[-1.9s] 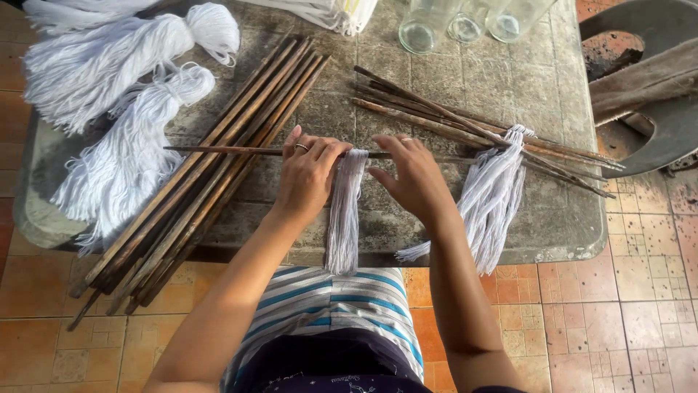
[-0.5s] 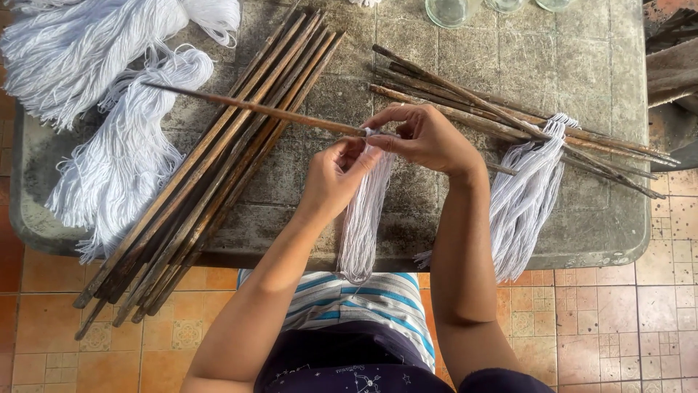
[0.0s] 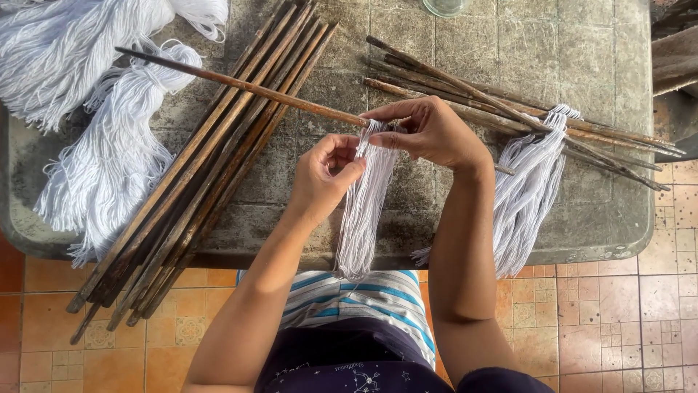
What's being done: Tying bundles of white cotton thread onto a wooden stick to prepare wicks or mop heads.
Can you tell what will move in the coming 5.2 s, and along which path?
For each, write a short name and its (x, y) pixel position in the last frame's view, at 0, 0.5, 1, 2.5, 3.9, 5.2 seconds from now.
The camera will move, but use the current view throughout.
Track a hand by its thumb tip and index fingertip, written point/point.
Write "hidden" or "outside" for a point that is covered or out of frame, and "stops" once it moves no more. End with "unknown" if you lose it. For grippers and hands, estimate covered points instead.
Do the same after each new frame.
long tapered wooden stick: (316, 109) (310, 103) (314, 106) (334, 108) (327, 104) (325, 105)
left hand: (364, 165)/(359, 152) (355, 157)/(351, 152) (365, 157)/(348, 155) (365, 156)/(356, 139) (362, 157)/(354, 154) (384, 156)/(373, 158)

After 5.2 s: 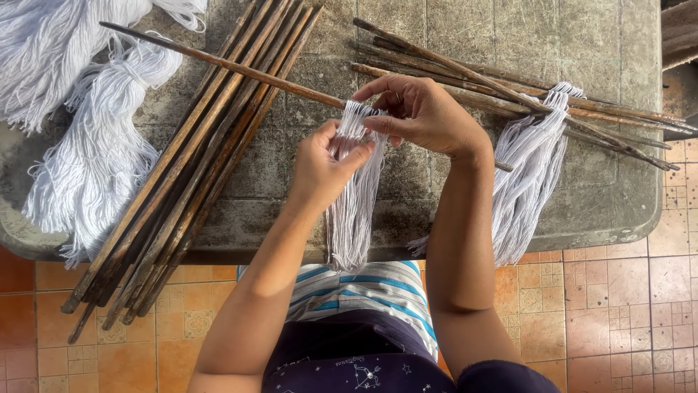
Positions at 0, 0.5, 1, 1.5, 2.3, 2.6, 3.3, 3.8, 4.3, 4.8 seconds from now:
long tapered wooden stick: (306, 93) (294, 85) (308, 91) (314, 105) (319, 97) (307, 109) (317, 142) (326, 143) (327, 135) (329, 120)
small bundle of white threads: (353, 190) (351, 190) (345, 190) (339, 191) (348, 193) (327, 194) (326, 213) (321, 222) (325, 196) (332, 196)
thin bundle of white threads: hidden hidden hidden (365, 188) (365, 191) (361, 201) (359, 214) (355, 219) (355, 211) (361, 208)
left hand: (371, 145)/(361, 147) (381, 142)/(362, 151) (370, 138)/(356, 148) (354, 135)/(345, 149) (364, 143)/(351, 146) (331, 131)/(327, 132) (325, 148)/(335, 158) (334, 171)/(344, 193) (321, 257)/(308, 245) (350, 161)/(344, 147)
right hand: (363, 128)/(359, 102) (362, 133)/(358, 102) (364, 139)/(358, 100) (370, 142)/(355, 103) (362, 135)/(355, 106) (363, 152)/(356, 124) (353, 170)/(347, 143) (349, 167)/(336, 128) (349, 157)/(333, 126) (341, 145)/(336, 119)

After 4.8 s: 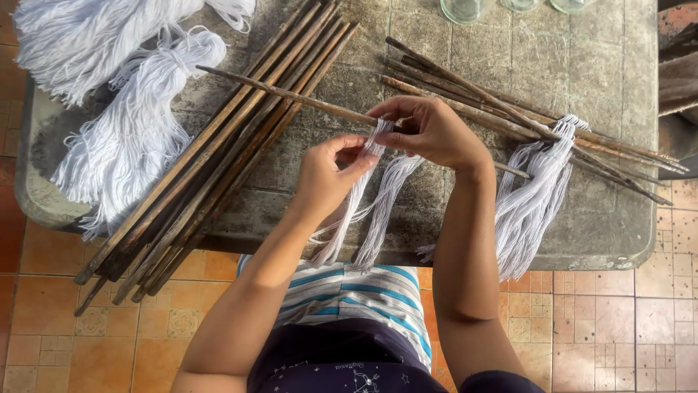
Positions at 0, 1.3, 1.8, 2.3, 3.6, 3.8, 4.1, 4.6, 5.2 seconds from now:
left hand: (376, 161)/(370, 148) (368, 149)/(363, 147) (373, 148)/(367, 147) (375, 153)/(368, 147) (373, 149)/(359, 136) (370, 149)/(355, 135) (369, 151)/(359, 140) (378, 148)/(368, 149) (376, 150)/(372, 153)
right hand: (372, 144)/(370, 120) (378, 142)/(375, 114) (377, 141)/(375, 114) (377, 140)/(376, 113) (379, 143)/(378, 110) (379, 144)/(378, 111) (382, 144)/(376, 110) (383, 140)/(379, 107) (379, 147)/(374, 112)

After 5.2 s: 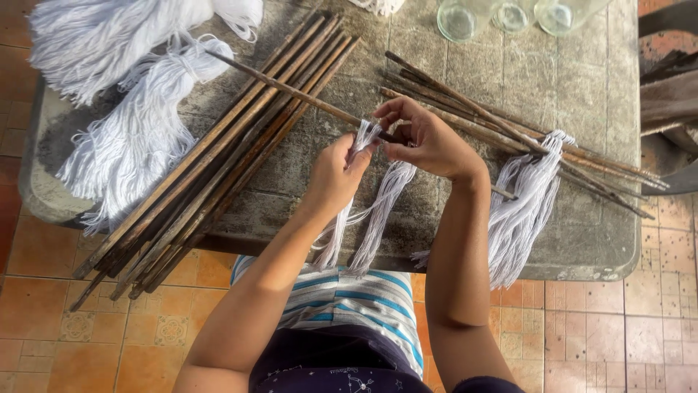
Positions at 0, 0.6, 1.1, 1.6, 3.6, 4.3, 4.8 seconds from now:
long tapered wooden stick: (360, 123) (351, 137) (352, 131) (361, 129) (325, 174) (333, 185) (333, 185)
long wooden stick: hidden hidden (260, 184) (86, 202) (369, 90) (533, 143) (518, 139)
small bundle of white threads: (346, 200) (350, 207) (352, 201) (357, 197) (439, 155) (542, 226) (530, 219)
thin bundle of white threads: (382, 211) (382, 213) (382, 206) (387, 205) (380, 229) (386, 212) (386, 212)
left hand: (376, 155)/(371, 159) (326, 205)/(319, 201) (294, 148)/(298, 142) (214, 177)/(214, 170) (404, 31)/(455, 27) (594, 180)/(616, 174) (556, 171)/(562, 138)
right hand: (378, 153)/(375, 120) (380, 159)/(373, 141) (381, 155)/(376, 133) (391, 151)/(384, 130) (344, 193)/(345, 176) (518, 246)/(488, 247) (501, 269)/(476, 278)

